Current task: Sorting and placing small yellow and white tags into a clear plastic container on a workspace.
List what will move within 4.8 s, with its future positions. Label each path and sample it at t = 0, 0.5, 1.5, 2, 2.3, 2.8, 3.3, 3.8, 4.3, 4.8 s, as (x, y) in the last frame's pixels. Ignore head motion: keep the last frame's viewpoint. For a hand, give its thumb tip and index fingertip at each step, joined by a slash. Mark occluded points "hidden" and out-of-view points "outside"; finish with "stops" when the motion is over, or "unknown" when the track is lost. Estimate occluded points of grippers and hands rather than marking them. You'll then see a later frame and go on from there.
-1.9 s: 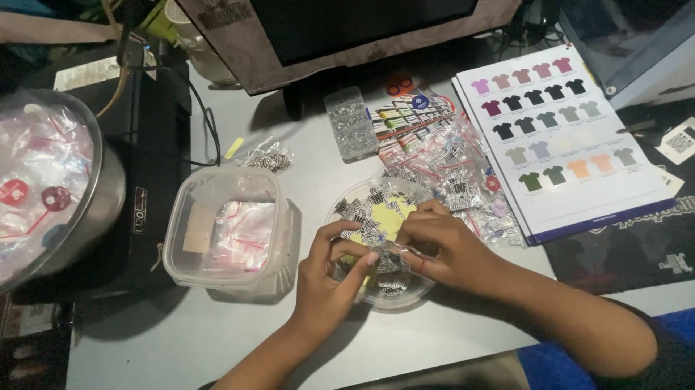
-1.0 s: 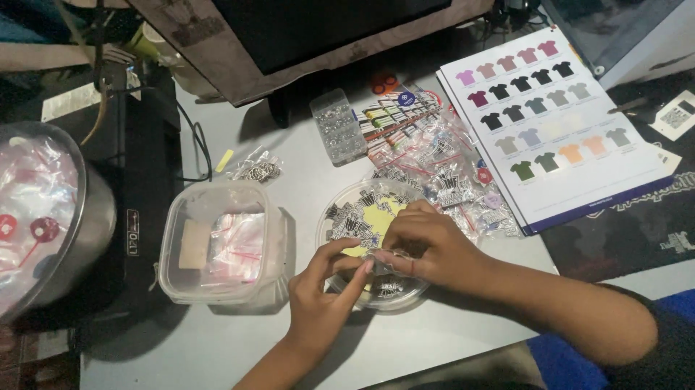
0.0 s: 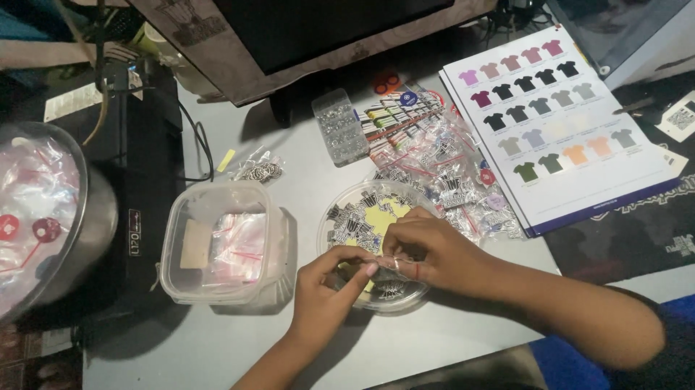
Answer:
small clear zip bag with tags: (393, 265) (380, 265) (393, 264) (371, 244) (398, 236) (437, 176) hidden hidden hidden hidden
left hand: (373, 267)/(371, 263) (360, 262)/(361, 257) (374, 271)/(369, 259) (347, 257)/(345, 250) (344, 253)/(341, 270) (350, 260)/(355, 255) (362, 271)/(362, 252) (325, 286)/(316, 277) (247, 260)/(246, 239) (243, 255)/(235, 255)
right hand: (387, 266)/(393, 260) (395, 268)/(386, 259) (389, 272)/(398, 265) (393, 229)/(386, 231) (398, 225)/(386, 239) (450, 153)/(446, 155) (470, 126)/(467, 112) (430, 230)/(433, 224) (433, 226)/(431, 219) (434, 222)/(431, 216)

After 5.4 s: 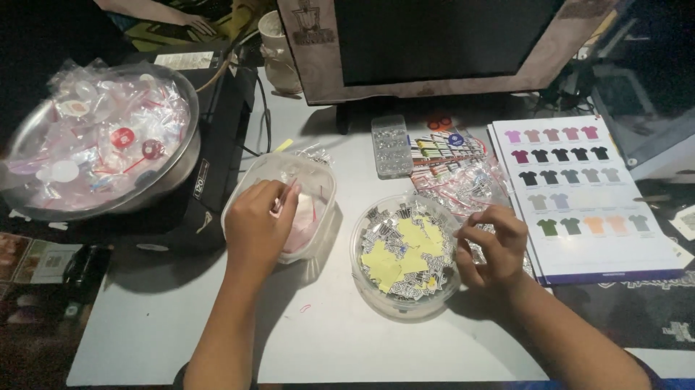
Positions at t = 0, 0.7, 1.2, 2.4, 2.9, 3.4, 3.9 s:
small clear zip bag with red seal: (287, 195) (407, 272) (401, 263) (409, 272) stops
left hand: (296, 192)/(287, 198) (412, 269)/(397, 269) (407, 264)/(400, 252) (405, 271)/(396, 278) (411, 276)/(401, 278) (408, 272)/(404, 278) (408, 268)/(399, 277)
right hand: (464, 242)/(461, 237) (409, 278)/(411, 258) (411, 272)/(413, 260) (411, 274)/(417, 280) (409, 280)/(412, 278) (416, 274)/(421, 280) (415, 268)/(431, 277)

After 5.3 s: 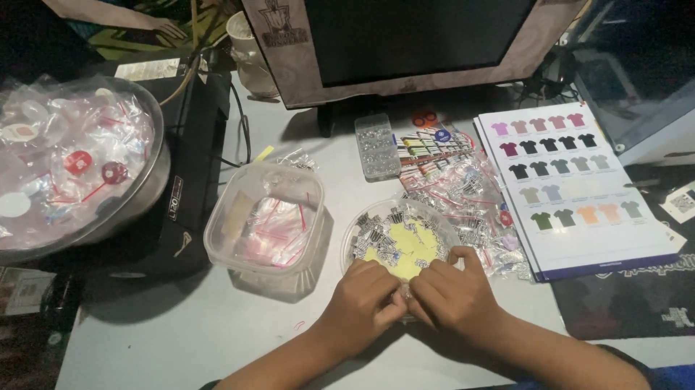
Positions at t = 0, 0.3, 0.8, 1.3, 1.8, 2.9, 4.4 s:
small clear zip bag with red seal: (404, 290) (401, 284) (404, 288) (405, 284) (406, 285) (406, 280) (397, 276)
left hand: (397, 289)/(387, 301) (396, 284)/(384, 294) (404, 296)/(393, 292) (399, 286)/(392, 292) (403, 288)/(392, 294) (409, 304)/(394, 279) (413, 293)/(397, 263)
right hand: (409, 282)/(428, 302) (403, 283)/(421, 289) (410, 291)/(422, 300) (411, 282)/(412, 286) (408, 287)/(422, 298) (416, 277)/(417, 276) (416, 270)/(407, 269)

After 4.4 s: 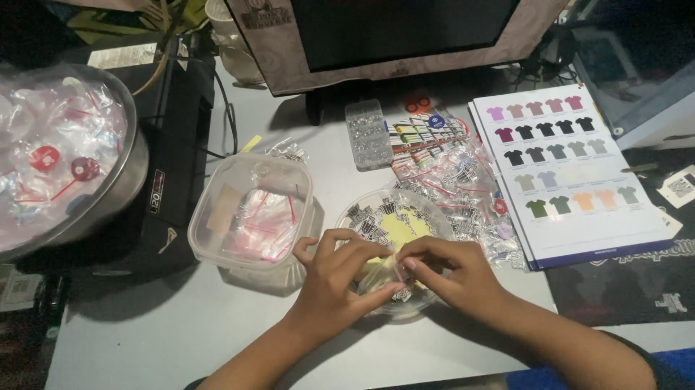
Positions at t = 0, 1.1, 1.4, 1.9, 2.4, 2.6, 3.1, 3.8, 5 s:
small clear zip bag with red seal: (388, 271) (395, 259) (401, 267) (405, 274) (396, 268) (396, 268) (391, 263) (372, 256) (372, 253)
left hand: (404, 287)/(387, 258) (384, 267)/(381, 241) (410, 271)/(407, 238) (397, 268)/(408, 243) (399, 262)/(389, 240) (396, 263)/(386, 244) (394, 259)/(385, 241) (390, 266)/(378, 240) (388, 262)/(374, 233)
right hand: (407, 264)/(399, 262) (412, 249)/(411, 247) (414, 255)/(417, 261) (409, 263)/(416, 275) (413, 255)/(398, 256) (415, 258)/(395, 256) (416, 261)/(402, 257) (393, 222)/(405, 232) (414, 244)/(416, 243)

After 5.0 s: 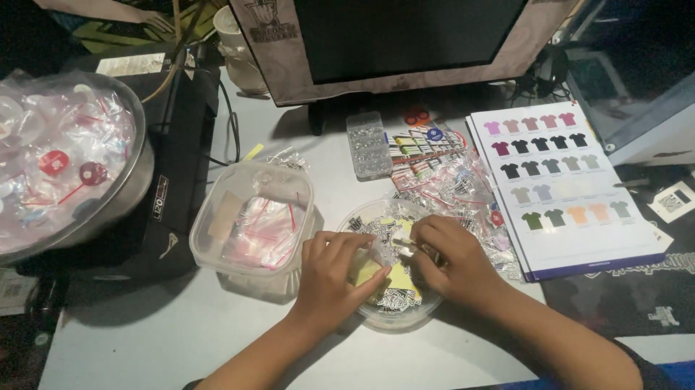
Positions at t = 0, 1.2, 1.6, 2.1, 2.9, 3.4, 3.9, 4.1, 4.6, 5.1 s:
small clear zip bag with red seal: (371, 261) (387, 276) (387, 279) (379, 262) (383, 266) (385, 267) (388, 268) (387, 272) (389, 268) (383, 274)
black and white logo tag with yellow backing: (405, 246) (401, 258) (397, 270) (392, 260) (395, 263) hidden hidden hidden (391, 268) (385, 272)
left hand: (387, 270)/(373, 241) (406, 284)/(385, 253) (412, 285)/(395, 253) (379, 263)/(377, 258) (385, 271)/(383, 262) (387, 275)/(386, 267) (392, 278)/(385, 262) (391, 280)/(388, 271) (389, 275)/(382, 269) (390, 275)/(387, 241)
right hand: (412, 253)/(414, 251) (393, 264)/(383, 243) (393, 271)/(389, 271) (402, 259)/(391, 238) (392, 264)/(407, 263) (394, 269)/(391, 265) (392, 271)/(403, 272) (393, 281)/(397, 278) (400, 274)/(406, 273) (398, 276)/(413, 276)

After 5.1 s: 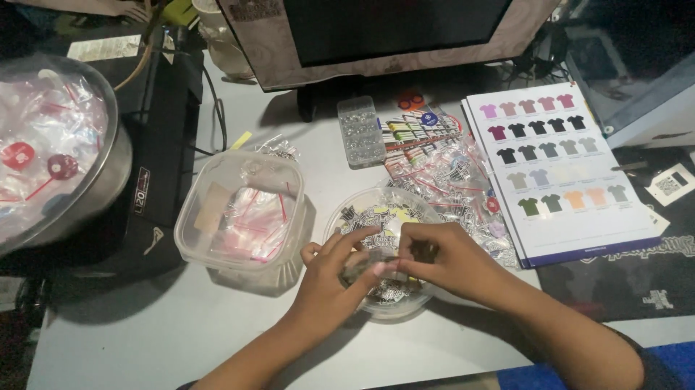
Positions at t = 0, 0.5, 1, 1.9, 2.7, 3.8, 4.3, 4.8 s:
small clear zip bag with red seal: (376, 265) (379, 254) (378, 250) (383, 248) (373, 257) (368, 258) (379, 268) (379, 275)
black and white logo tag with yellow backing: (378, 263) (382, 253) (378, 249) (372, 247) hidden hidden hidden hidden
black and white logo tag with yellow backing: hidden hidden hidden hidden hidden (406, 236) (398, 247) (389, 263)
left hand: (382, 267)/(380, 231) (370, 257)/(366, 249) (375, 261)/(364, 258) (374, 259)/(350, 215) (391, 268)/(368, 242) (391, 268)/(370, 236) (398, 275)/(377, 242) (406, 279)/(382, 248)
right hand: (391, 268)/(406, 267) (394, 262)/(394, 263) (389, 258)/(400, 261) (403, 240)/(392, 234) (404, 230)/(402, 213) (399, 249)/(404, 235) (388, 264)/(379, 241) (386, 264)/(396, 268)

